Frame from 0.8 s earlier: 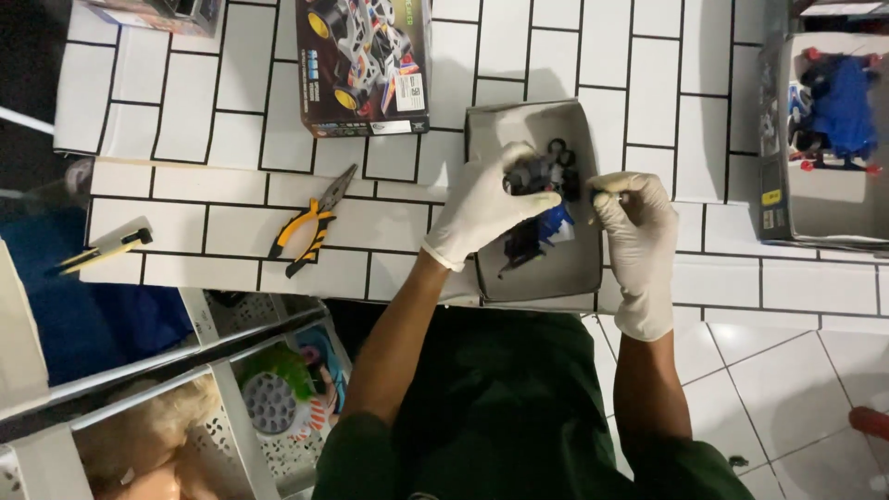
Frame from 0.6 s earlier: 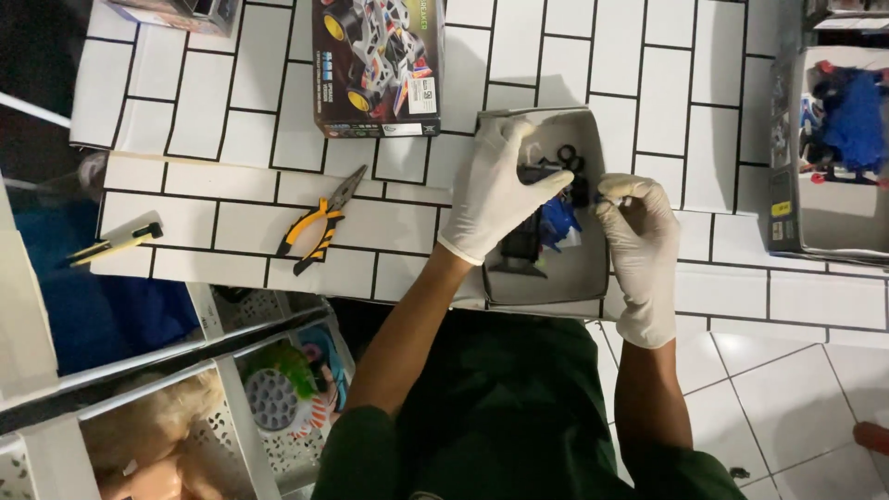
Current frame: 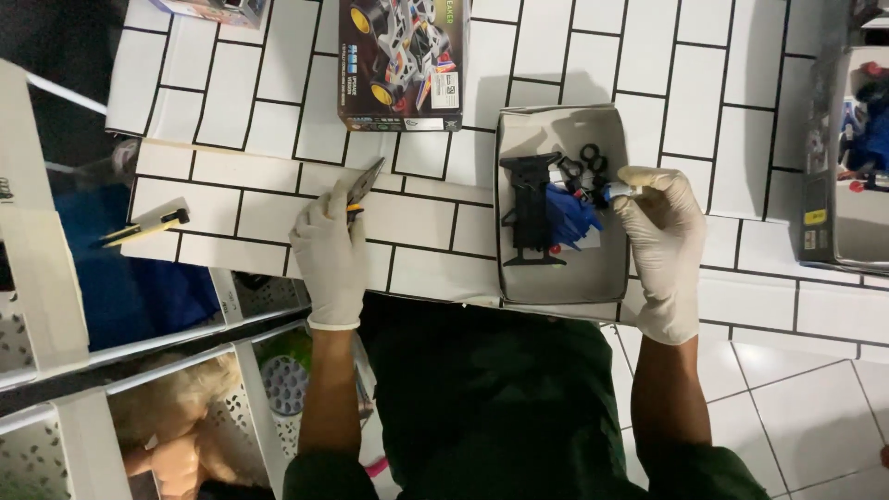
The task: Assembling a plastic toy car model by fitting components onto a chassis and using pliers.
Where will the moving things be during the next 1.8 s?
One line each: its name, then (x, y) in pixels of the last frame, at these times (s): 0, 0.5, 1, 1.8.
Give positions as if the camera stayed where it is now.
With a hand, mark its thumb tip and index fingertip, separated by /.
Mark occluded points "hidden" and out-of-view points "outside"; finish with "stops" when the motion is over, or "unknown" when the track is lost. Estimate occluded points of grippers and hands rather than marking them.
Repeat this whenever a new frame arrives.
orange and black needle-nose pliers: (350, 203) (510, 214) (554, 199) (616, 242)
small silver and blue motor: (618, 192) (555, 226) (579, 230) (540, 202)
left hand: (361, 220)/(343, 182) (535, 246)/(534, 205) (582, 238)/(583, 218) (545, 215)/(538, 188)
right hand: (608, 193)/(629, 182) (544, 238)/(574, 218) (543, 250)/(538, 226) (592, 260)/(612, 265)

